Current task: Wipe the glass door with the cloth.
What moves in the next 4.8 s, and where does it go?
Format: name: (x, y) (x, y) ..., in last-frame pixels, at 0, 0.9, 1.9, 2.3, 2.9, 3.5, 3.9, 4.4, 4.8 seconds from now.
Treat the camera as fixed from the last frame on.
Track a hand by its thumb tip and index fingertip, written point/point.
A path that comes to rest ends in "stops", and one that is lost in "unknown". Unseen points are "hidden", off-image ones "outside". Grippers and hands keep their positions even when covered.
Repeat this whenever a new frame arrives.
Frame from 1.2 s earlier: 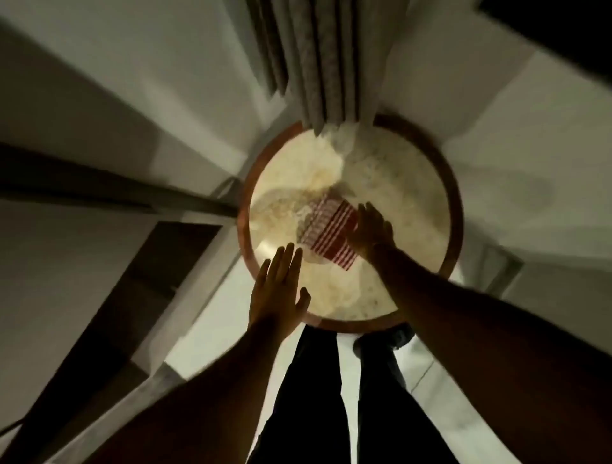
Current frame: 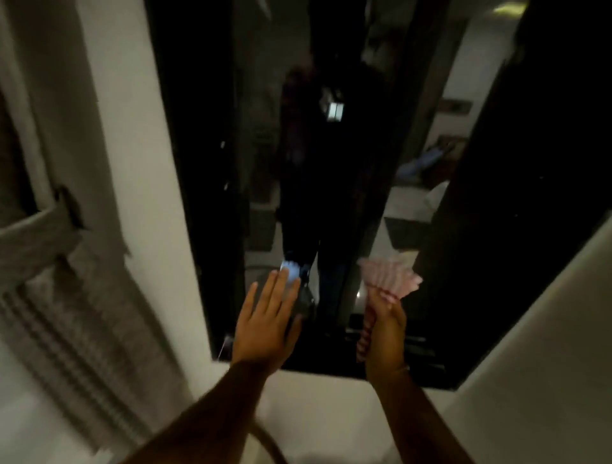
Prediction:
red and white checked cloth: (387, 285) outside (490, 46) outside (533, 137) (487, 39) (468, 141) outside outside
left hand: (298, 312)/(291, 274) (437, 123)/(434, 70) (442, 121)/(427, 68) (440, 124)/(425, 69) (444, 118)/(425, 71) (442, 120)/(431, 68) (435, 134)/(434, 77) (283, 12)/outside outside
right hand: (368, 291)/(360, 290) outside (434, 92)/(438, 46) outside (488, 145)/(520, 109) (435, 83)/(440, 35) (421, 161)/(425, 127) outside outside

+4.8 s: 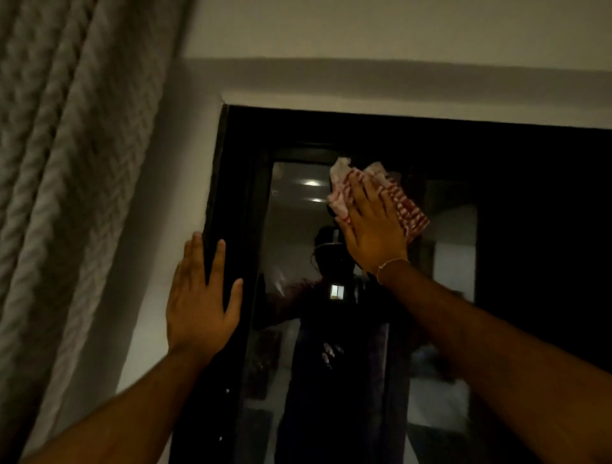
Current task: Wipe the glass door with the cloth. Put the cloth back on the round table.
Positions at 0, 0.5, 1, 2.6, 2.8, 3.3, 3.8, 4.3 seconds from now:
red and white checked cloth: (377, 201) (320, 354) (288, 338) outside (266, 426) (371, 211) outside outside
left hand: (237, 279)/(215, 240) (236, 281)/(215, 240) (235, 280)/(212, 241) (237, 283)/(216, 243) (228, 282)/(211, 242) (227, 286)/(210, 243) (230, 285)/(212, 248) outside
right hand: (342, 217)/(348, 182) (311, 383)/(291, 360) (278, 365)/(259, 342) outside (276, 449)/(267, 442) (340, 222)/(347, 190) outside outside

